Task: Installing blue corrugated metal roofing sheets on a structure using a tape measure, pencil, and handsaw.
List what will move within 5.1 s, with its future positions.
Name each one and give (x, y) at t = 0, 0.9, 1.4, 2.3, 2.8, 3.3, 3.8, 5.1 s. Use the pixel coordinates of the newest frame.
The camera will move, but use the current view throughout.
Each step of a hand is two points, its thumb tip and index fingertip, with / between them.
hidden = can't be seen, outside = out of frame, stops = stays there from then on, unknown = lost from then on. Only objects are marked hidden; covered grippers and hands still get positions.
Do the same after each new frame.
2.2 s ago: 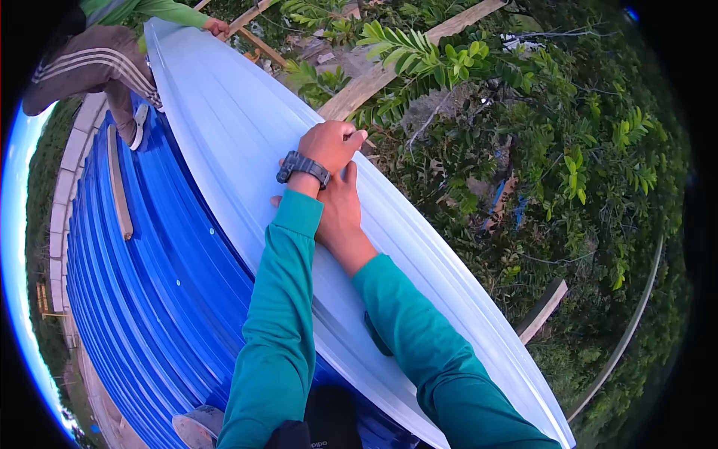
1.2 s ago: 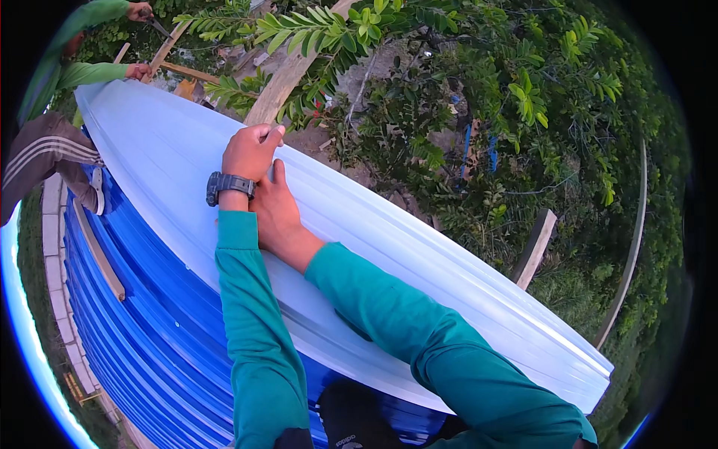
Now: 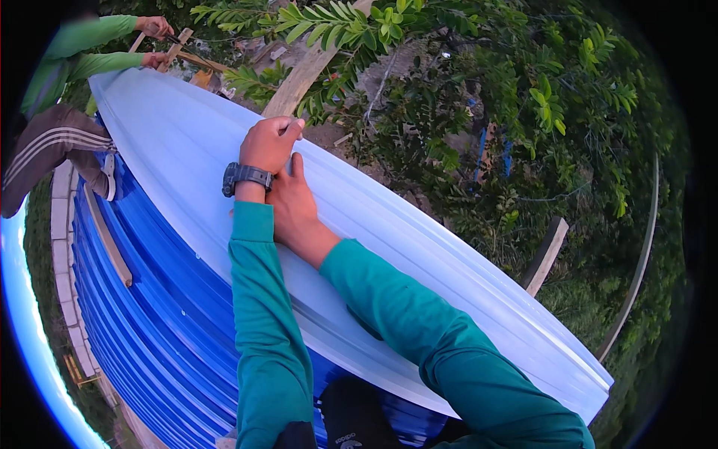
blue corrugated roofing sheet with pale underside: (320, 236) (365, 267) (343, 251) (320, 240) (313, 240) (313, 235) (314, 224) (323, 190)
left hand: (301, 122)/(295, 138) (284, 112)/(277, 131) (297, 115)/(289, 133) (306, 115)/(296, 133) (314, 115)/(303, 134) (319, 114)/(307, 131) (316, 115)/(307, 123) (231, 149)/(221, 122)
right hand: (252, 204)/(252, 174) (232, 190)/(235, 160) (247, 197)/(247, 167) (258, 202)/(257, 172) (243, 209)/(259, 169) (247, 207)/(243, 162) (250, 210)/(245, 163) (239, 241)/(264, 153)

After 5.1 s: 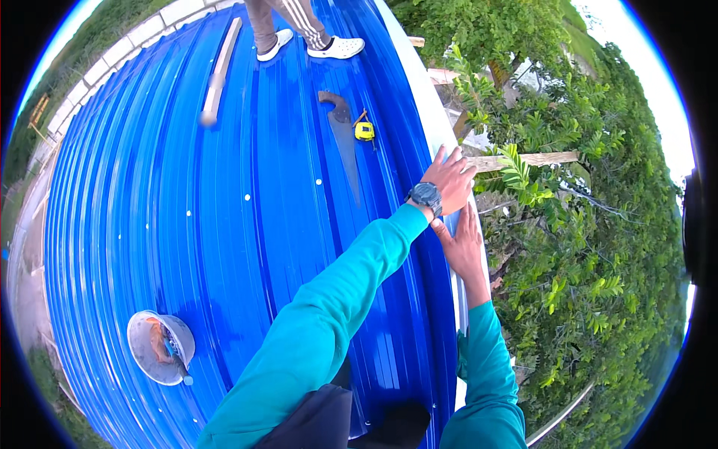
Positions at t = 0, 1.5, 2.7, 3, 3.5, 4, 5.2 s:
blue corrugated roofing sheet with pale underside: (443, 236) (492, 246) (430, 127) stops
left hand: (467, 185)/(472, 167) (295, 236)/(282, 218) (303, 164)/(297, 139) (300, 177)/(294, 152) (293, 185)/(289, 157) (314, 125)/(309, 115) (310, 112)/(308, 101)
right hand: (430, 223)/(468, 201) (539, 209)/(521, 213) (396, 232)/(423, 207) (394, 242)/(422, 217) (388, 250)/(417, 225) (392, 244)/(419, 223) (366, 145)/(382, 147)

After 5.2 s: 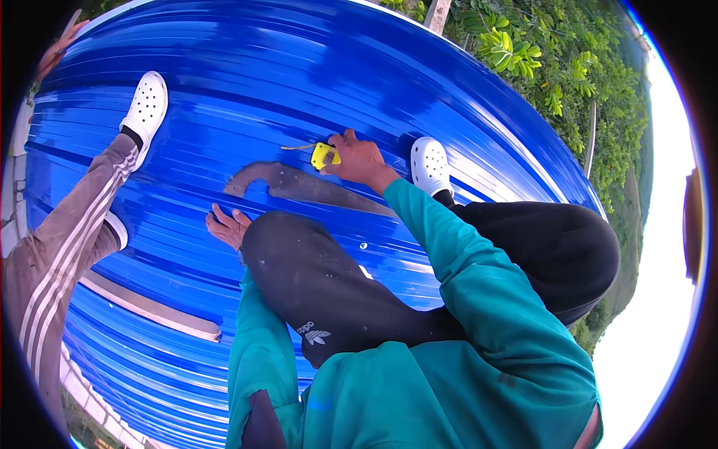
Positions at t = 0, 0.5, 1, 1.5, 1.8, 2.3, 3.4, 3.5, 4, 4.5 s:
yellow tape measure: (325, 157) (313, 132) (571, 4) (538, 121) (537, 146) (566, 154) (541, 74) (535, 57) (479, 16) (454, 14)
orange pencil: hidden hidden (580, 15) (553, 125) (552, 154) (578, 166) (531, 69) (524, 55) (500, 14) (476, 21)
handsaw: (305, 189) (305, 189) (305, 189) (305, 189) (310, 181) (236, 225) (268, 244) stops
left hand: (233, 207)/(213, 203) (238, 191)/(216, 186) (231, 209)/(206, 195) (223, 201)/(199, 189) (242, 173)/(235, 149) (201, 258)/(182, 247) (518, 90)/(527, 34) (523, 81)/(516, 33) (478, 7)/(469, 13) (466, 10)/(452, 16)
right hand: (329, 167)/(337, 145) (330, 151)/(314, 113) (555, 19)/outside (530, 133)/(535, 105) (530, 157)/(539, 127) (559, 162)/(567, 140) (521, 96)/(524, 58) (519, 79)/(520, 49) (487, 13)/(476, 17) (461, 19)/(453, 27)

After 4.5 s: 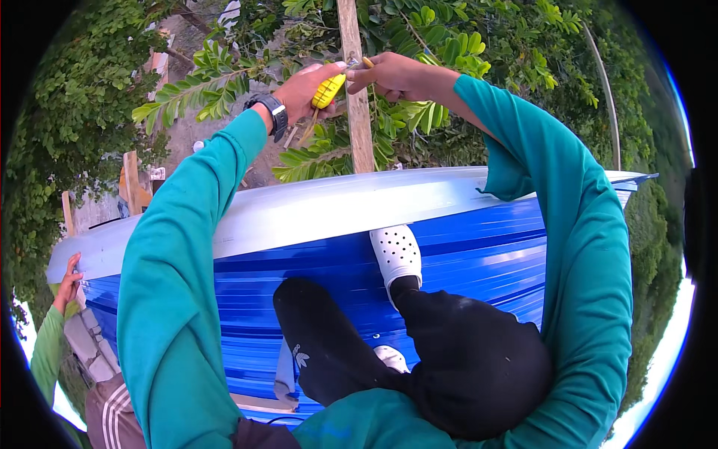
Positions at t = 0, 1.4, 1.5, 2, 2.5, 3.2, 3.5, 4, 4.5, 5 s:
yellow tape measure: (328, 91) (351, 114) (344, 119) (358, 124) (362, 127) (361, 127) (359, 128) (363, 131) (357, 134) (356, 134)
orange pencil: (368, 63) (371, 68) (359, 69) (370, 67) (380, 70) (381, 78) (378, 72) (376, 86) (368, 89) (368, 91)
left hand: (341, 67)/(338, 81) (349, 94)/(349, 100) (348, 93)/(346, 99) (349, 105)/(350, 109) (353, 105)/(349, 110) (352, 107)/(350, 112) (348, 106)/(346, 112) (352, 108)/(349, 114) (347, 113)/(343, 116) (347, 113)/(344, 117)
right hand: (347, 79)/(351, 89) (353, 75)/(356, 78) (347, 76)/(353, 78) (350, 74)/(358, 76) (366, 67)/(369, 80) (370, 65)/(372, 85) (363, 75)/(368, 73) (363, 91)/(367, 86) (358, 95)/(365, 91) (358, 95)/(363, 90)

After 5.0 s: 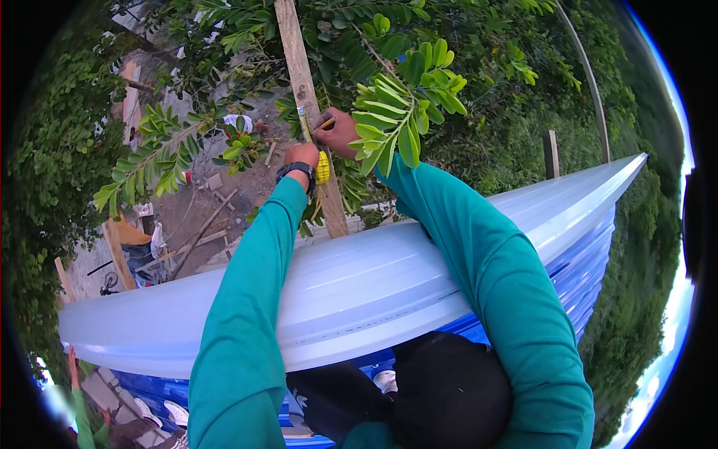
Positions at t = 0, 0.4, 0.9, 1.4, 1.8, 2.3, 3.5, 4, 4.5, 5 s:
blue corrugated roofing sheet with pale underside: (348, 303) (348, 303) (348, 303) (348, 303) (348, 303) (348, 303) (302, 266) (298, 231) (314, 210) (320, 211)
yellow tape measure: (322, 167) (325, 166) (293, 142) (106, 416) (217, 416) (257, 393) hidden hidden hidden hidden
orange pencil: (324, 125) hidden hidden hidden hidden hidden (273, 62) (408, 111) (395, 180) (423, 209)
left hand: (308, 147)/(306, 150) (306, 148)/(305, 152) (275, 125)/(279, 128) (89, 350)/(95, 338) (207, 406)/(210, 402) (246, 378)/(244, 381) (216, 286)/(202, 286) (196, 198)/(180, 191) (228, 141)/(218, 126) (237, 140)/(235, 130)
right hand: (313, 133)/(319, 124) (338, 126)/(341, 112) (323, 139)/(331, 129) (337, 140)/(345, 130) (320, 128)/(330, 120) (313, 109)/(322, 102) (256, 99)/(277, 81) (367, 124)/(378, 113) (369, 194)/(379, 183) (401, 222)/(408, 212)

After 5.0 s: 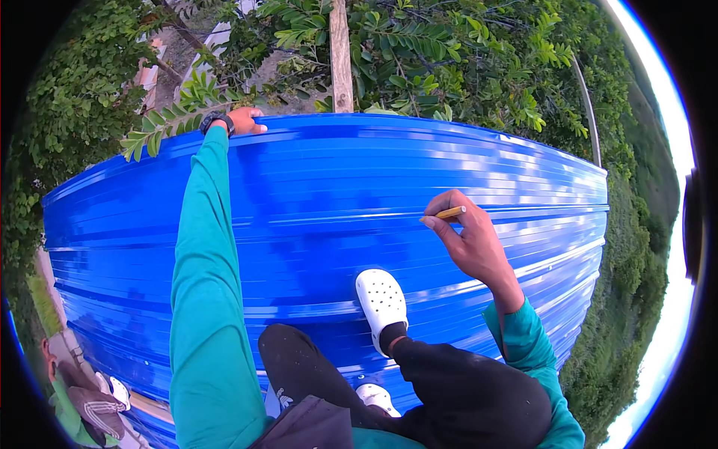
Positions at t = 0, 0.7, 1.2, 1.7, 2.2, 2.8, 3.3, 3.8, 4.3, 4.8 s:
blue corrugated roofing sheet with pale underside: (325, 219) (326, 221) (295, 219) (255, 288) (282, 221) (284, 224) (274, 248) stops
orange pencil: (448, 213) (424, 209) (405, 248) (345, 317) (348, 298) (352, 271) (322, 248) (218, 373) (243, 395) (232, 379)
left hand: (265, 132)/(264, 122) (271, 118)/(264, 122) (245, 128)/(237, 121) (237, 230)/(221, 220) (267, 116)/(263, 116) (277, 117)/(270, 119) (306, 210)/(303, 198) (225, 371)/(215, 370) (239, 392)/(233, 392) (226, 380)/(220, 383)
right hand: (427, 222)/(434, 215) (406, 218)/(412, 211) (393, 261)/(396, 253) (351, 331)/(351, 327) (359, 310)/(358, 305) (350, 284)/(349, 279) (318, 258)/(318, 253) (317, 237)/(314, 222) (345, 194)/(343, 183) (352, 189)/(348, 178)

